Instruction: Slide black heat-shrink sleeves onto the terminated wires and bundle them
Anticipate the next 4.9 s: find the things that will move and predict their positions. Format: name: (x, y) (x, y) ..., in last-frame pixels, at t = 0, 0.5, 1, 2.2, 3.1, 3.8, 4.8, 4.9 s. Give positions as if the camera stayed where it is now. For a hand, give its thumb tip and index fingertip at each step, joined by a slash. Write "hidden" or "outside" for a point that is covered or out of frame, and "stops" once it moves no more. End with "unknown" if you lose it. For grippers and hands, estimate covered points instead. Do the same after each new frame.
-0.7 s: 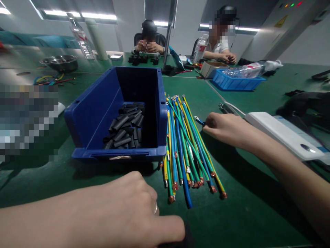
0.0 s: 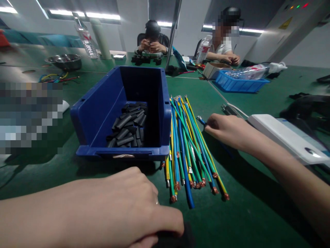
blue wire with ring terminal: (216, 139) (210, 140) (209, 142) stops
right hand: (205, 127)/(209, 128) (202, 126)/(203, 129) (199, 129)/(201, 131) stops

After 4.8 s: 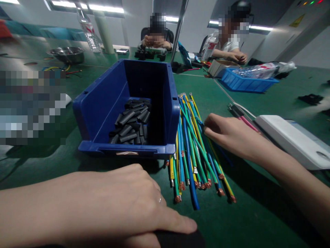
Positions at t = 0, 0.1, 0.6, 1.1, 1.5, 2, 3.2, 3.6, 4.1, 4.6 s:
blue wire with ring terminal: (214, 143) (214, 143) (214, 143) (213, 142) (214, 142) (215, 139) (247, 110) (228, 114) (223, 118) (235, 121)
left hand: outside/(195, 240) outside/(194, 238) outside/(191, 230) outside/(191, 235) (156, 245)/(192, 231) (175, 233)/(194, 228) (168, 155)/(146, 138) (168, 153)/(150, 139) (163, 157)/(153, 149) (163, 156)/(161, 144)
right hand: (205, 129)/(206, 130) (204, 129)/(206, 130) (204, 129)/(206, 130) (203, 129)/(206, 130) (204, 128)/(205, 130) (203, 124)/(206, 128) (240, 92)/(228, 117) (224, 99)/(198, 109) (213, 108)/(198, 101) (211, 115)/(208, 112)

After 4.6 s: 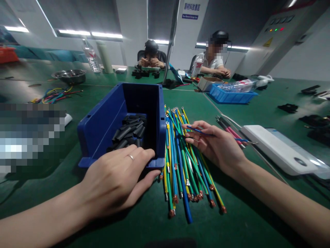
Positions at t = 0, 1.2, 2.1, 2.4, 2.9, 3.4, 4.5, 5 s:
blue wire with ring terminal: (217, 135) (212, 170) (184, 156) (184, 152) (182, 162) (183, 172) (189, 168) (186, 166)
black heat-shrink sleeve: hidden hidden (146, 160) (152, 167) (157, 173) (163, 179) (167, 175) (168, 171)
left hand: (155, 170)/(154, 159) (146, 170)/(162, 170) (140, 172)/(161, 168) (139, 182)/(157, 168) unknown
right hand: (198, 130)/(194, 127) (185, 166)/(193, 166) (184, 156)/(182, 155) (186, 150)/(179, 148) (184, 163)/(180, 157) (183, 174)/(179, 165) (188, 169)/(184, 159) (185, 168)/(182, 162)

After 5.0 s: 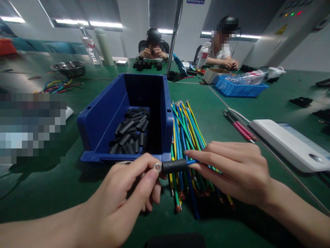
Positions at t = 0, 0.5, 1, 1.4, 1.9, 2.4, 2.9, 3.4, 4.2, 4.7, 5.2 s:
blue wire with ring terminal: (194, 162) (198, 167) (197, 171) (197, 168) (196, 168) (196, 170) (194, 169) stops
black heat-shrink sleeve: (174, 167) (175, 170) (177, 172) (177, 170) (178, 170) (178, 171) (177, 171) (176, 172) (175, 175) stops
left hand: (157, 172)/(162, 189) (159, 174)/(159, 195) (160, 176)/(157, 199) (167, 175)/(162, 191) (165, 171)/(162, 188) (167, 174)/(163, 192) (168, 175)/(164, 191) (167, 176)/(163, 192) (167, 179)/(164, 194) (166, 180)/(159, 202) (165, 183)/(161, 202)
right hand: (192, 164)/(189, 157) (190, 175)/(179, 155) (188, 173)/(181, 170) (186, 170)/(179, 162) (185, 173)/(182, 165) (186, 175)/(182, 167) (186, 173)/(180, 164) (190, 172)/(179, 165) (191, 177)/(179, 172) (188, 173)/(177, 157) (186, 177)/(179, 165)

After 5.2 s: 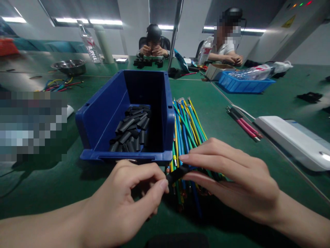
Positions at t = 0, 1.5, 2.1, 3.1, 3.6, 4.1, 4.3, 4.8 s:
blue wire with ring terminal: (196, 167) (198, 164) (196, 163) (211, 139) (210, 143) (219, 136) (219, 136) (217, 133)
black heat-shrink sleeve: (177, 174) (179, 169) (180, 171) (195, 118) (197, 123) (207, 117) stops
left hand: (167, 181)/(163, 201) (165, 175)/(166, 192) (157, 182)/(163, 195) (161, 159)/(149, 146) (161, 160)/(148, 150) stops
right hand: (189, 175)/(181, 163) (188, 179)/(183, 154) (199, 160)/(195, 166) (202, 126)/(203, 130) (201, 129)/(203, 134) (212, 124)/(212, 126) (213, 125)/(214, 126) (212, 129)/(219, 132)

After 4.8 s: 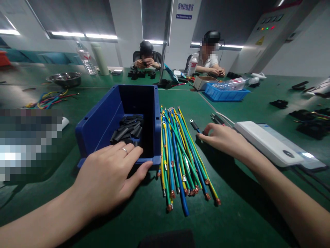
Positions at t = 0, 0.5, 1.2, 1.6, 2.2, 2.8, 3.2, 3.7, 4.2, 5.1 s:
blue wire with ring terminal: (204, 138) (206, 139) (205, 139) (206, 139) (213, 139) (221, 138) (224, 138) (226, 136) stops
black heat-shrink sleeve: (195, 126) (195, 125) (195, 125) (195, 125) (202, 123) (211, 123) (214, 123) stops
left hand: (150, 163)/(141, 156) (150, 164)/(140, 156) (136, 166)/(151, 158) (137, 170)/(156, 157) (137, 171)/(153, 162) (139, 171)/(155, 164) (139, 171)/(156, 165) (140, 172)/(156, 164) (139, 172)/(155, 164) (136, 171)/(152, 162)
right hand: (198, 135)/(206, 137) (200, 132)/(206, 137) (198, 132)/(204, 137) (199, 133)/(205, 138) (207, 130)/(214, 138) (215, 130)/(223, 138) (217, 130)/(225, 139) (218, 130)/(228, 139) stops

